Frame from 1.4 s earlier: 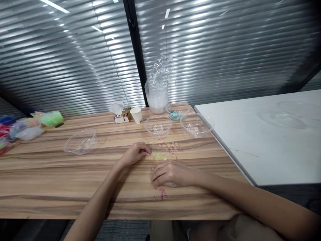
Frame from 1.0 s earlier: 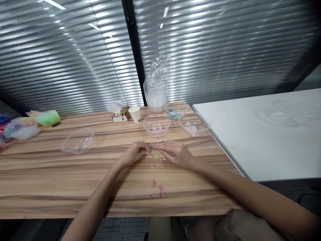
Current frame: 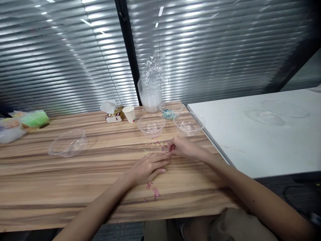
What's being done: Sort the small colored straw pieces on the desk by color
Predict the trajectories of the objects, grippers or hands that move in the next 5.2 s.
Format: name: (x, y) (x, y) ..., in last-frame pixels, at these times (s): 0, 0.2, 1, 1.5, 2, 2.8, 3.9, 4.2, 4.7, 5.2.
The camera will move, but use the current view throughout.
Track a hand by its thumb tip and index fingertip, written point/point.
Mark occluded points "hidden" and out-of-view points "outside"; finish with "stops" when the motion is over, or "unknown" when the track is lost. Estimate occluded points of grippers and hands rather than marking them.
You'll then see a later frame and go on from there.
left hand: (165, 171)/(174, 163) (166, 171)/(174, 164) (162, 166)/(168, 163) (162, 168)/(164, 165) (157, 157)/(160, 156) (159, 161)/(165, 158) (161, 163)/(168, 155) stops
right hand: (172, 153)/(171, 156) (172, 154)/(170, 156) (172, 153)/(168, 156) (171, 154)/(168, 157) (166, 148)/(163, 149) (167, 151)/(164, 154) stops

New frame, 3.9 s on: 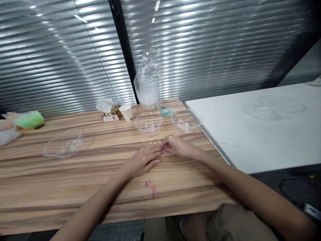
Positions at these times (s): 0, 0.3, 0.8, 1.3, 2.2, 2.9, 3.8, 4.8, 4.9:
left hand: (159, 162)/(166, 153) (158, 162)/(165, 153) (158, 162)/(165, 153) (159, 162)/(166, 153) (158, 161)/(165, 154) (158, 161)/(165, 154) (156, 161)/(164, 155) (156, 162)/(163, 159) (156, 162)/(163, 159)

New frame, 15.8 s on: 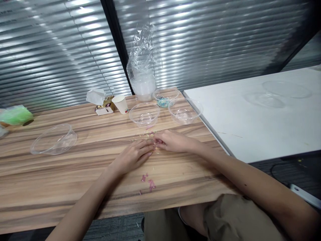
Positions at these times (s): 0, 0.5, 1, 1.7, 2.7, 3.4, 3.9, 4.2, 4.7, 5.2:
bunch of pink straw pieces: (158, 141) (158, 142) (157, 142) (156, 141) (155, 148) stops
left hand: (150, 153)/(157, 149) (150, 153)/(156, 149) (151, 154)/(156, 153) (149, 154)/(153, 154) stops
right hand: (158, 144)/(157, 145) (158, 144)/(156, 145) (158, 145)/(157, 145) (155, 142)/(158, 146) (155, 150)/(154, 154) stops

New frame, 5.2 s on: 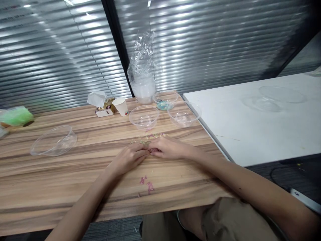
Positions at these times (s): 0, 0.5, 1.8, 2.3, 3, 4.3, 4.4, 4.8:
left hand: (147, 155)/(150, 155) (147, 154)/(150, 156) (143, 148)/(147, 145) (147, 153)/(152, 139) (140, 148)/(145, 135) (148, 151)/(150, 152) (148, 151)/(150, 152) (150, 154)/(150, 151)
right hand: (154, 152)/(153, 155) (154, 153)/(152, 155) (151, 154)/(150, 158) (150, 154)/(147, 155) (154, 139)/(152, 141) (153, 153)/(151, 155) (152, 153)/(151, 157) (152, 154)/(150, 157)

